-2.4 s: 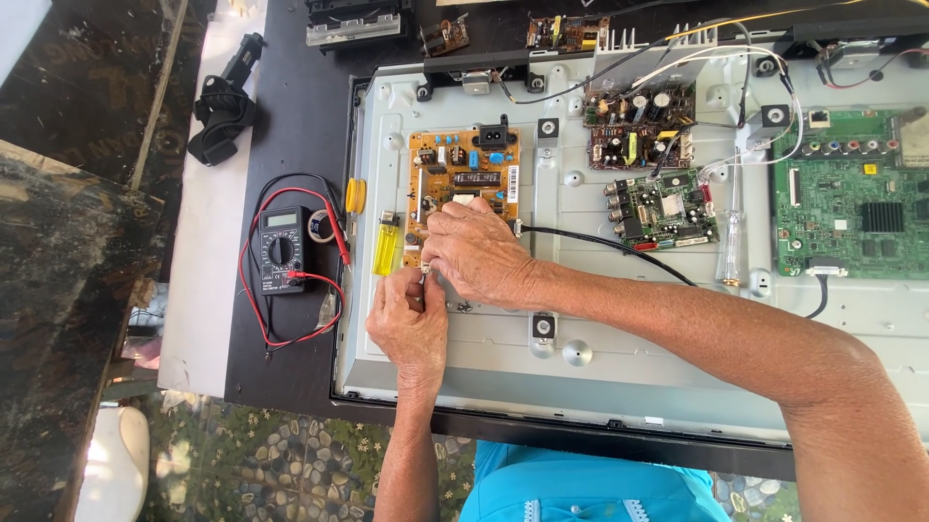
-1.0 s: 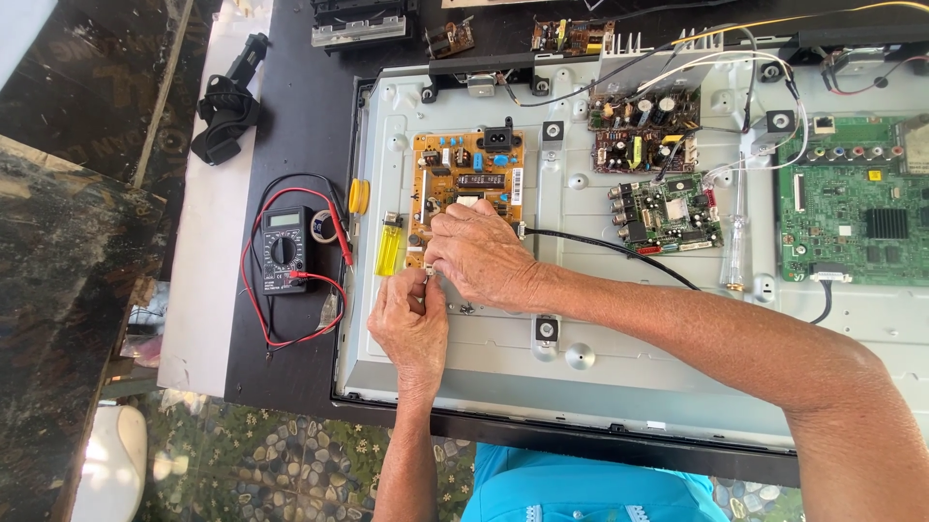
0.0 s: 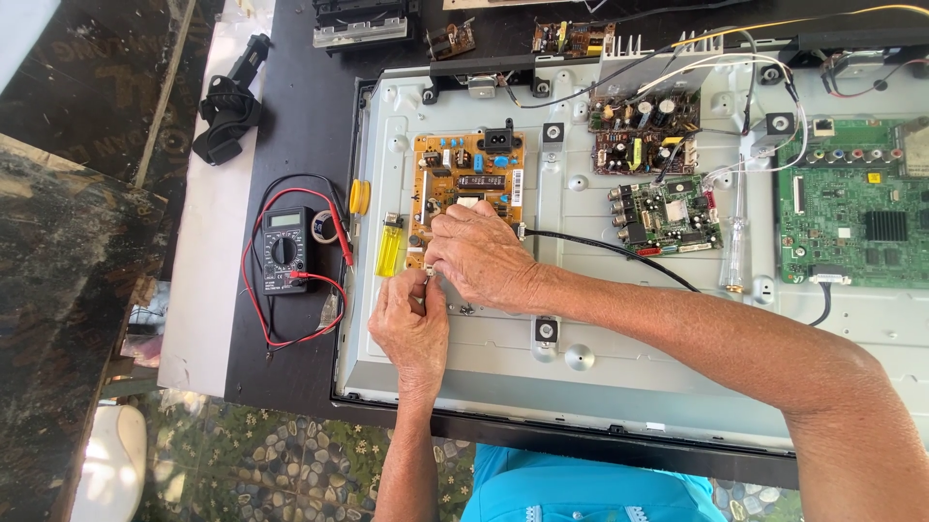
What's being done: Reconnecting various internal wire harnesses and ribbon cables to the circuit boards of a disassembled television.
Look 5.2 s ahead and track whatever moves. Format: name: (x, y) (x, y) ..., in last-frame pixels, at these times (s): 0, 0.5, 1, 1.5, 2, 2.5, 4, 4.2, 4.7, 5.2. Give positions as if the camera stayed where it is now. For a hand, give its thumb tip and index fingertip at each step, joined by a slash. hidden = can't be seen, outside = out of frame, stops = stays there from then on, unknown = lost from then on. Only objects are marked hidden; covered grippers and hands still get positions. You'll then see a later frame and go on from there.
left hand: (429, 278)/(424, 278) (427, 276)/(422, 273) (427, 276)/(424, 276) (429, 277)/(423, 277) (426, 275)/(422, 277) (425, 271)/(423, 275) (399, 295)/(405, 290) stops
right hand: (429, 266)/(442, 267) (429, 266)/(442, 267) (429, 267)/(443, 269) (430, 268)/(443, 269) (430, 268)/(443, 270) (432, 267)/(442, 269) (450, 292)/(448, 300) (470, 313)/(461, 317) (471, 310)/(462, 318) (477, 301)/(466, 305)

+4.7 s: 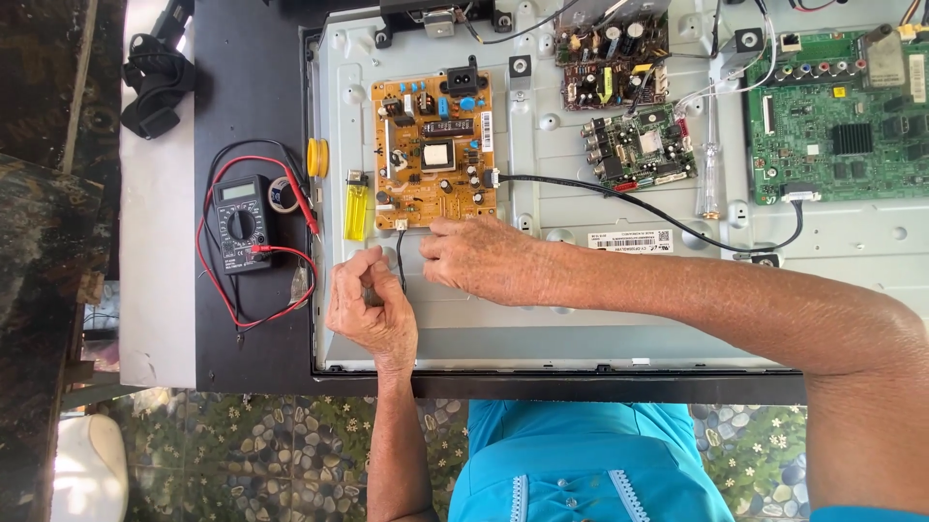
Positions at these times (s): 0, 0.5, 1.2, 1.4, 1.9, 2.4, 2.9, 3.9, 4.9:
right hand: (450, 267)/(441, 275) (455, 258)/(444, 262) (455, 249)/(439, 257) (451, 255)/(436, 262) (446, 254)/(447, 255) (448, 251)/(439, 251) (445, 226)/(450, 234) (544, 189)/(536, 182) (587, 148)/(577, 145)

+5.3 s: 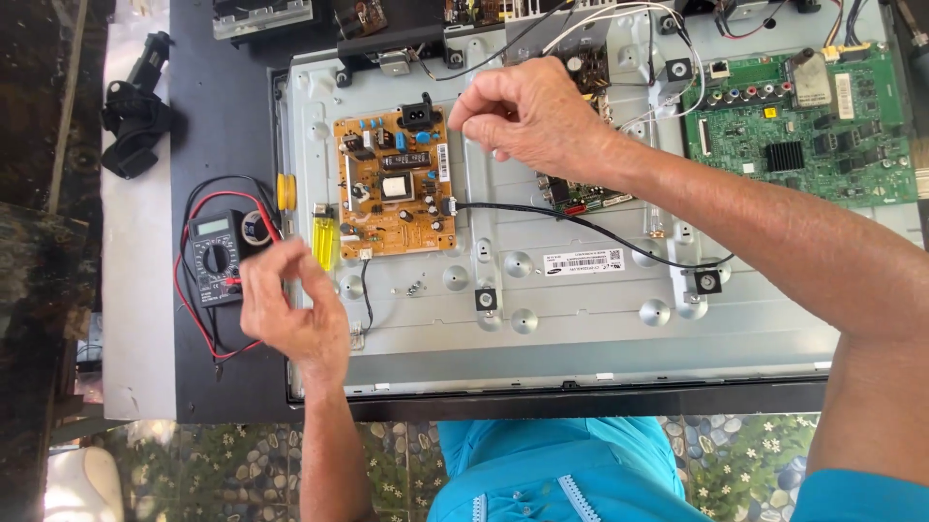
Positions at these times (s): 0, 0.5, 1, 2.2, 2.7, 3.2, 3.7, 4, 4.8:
left hand: (303, 254)/(307, 244) (343, 132)/(347, 123) (355, 136)/(360, 136) (314, 122)/(326, 123) (327, 132)/(338, 129) (319, 134)/(333, 126) (321, 133)/(336, 122) stops
right hand: (468, 127)/(456, 133) (361, 73)/(358, 77) (329, 79)/(329, 78) (341, 101)/(330, 101) (345, 107)/(336, 104) (338, 106)/(331, 101) (342, 106)/(332, 99) (337, 97)/(328, 90) (443, 284)/(435, 287)

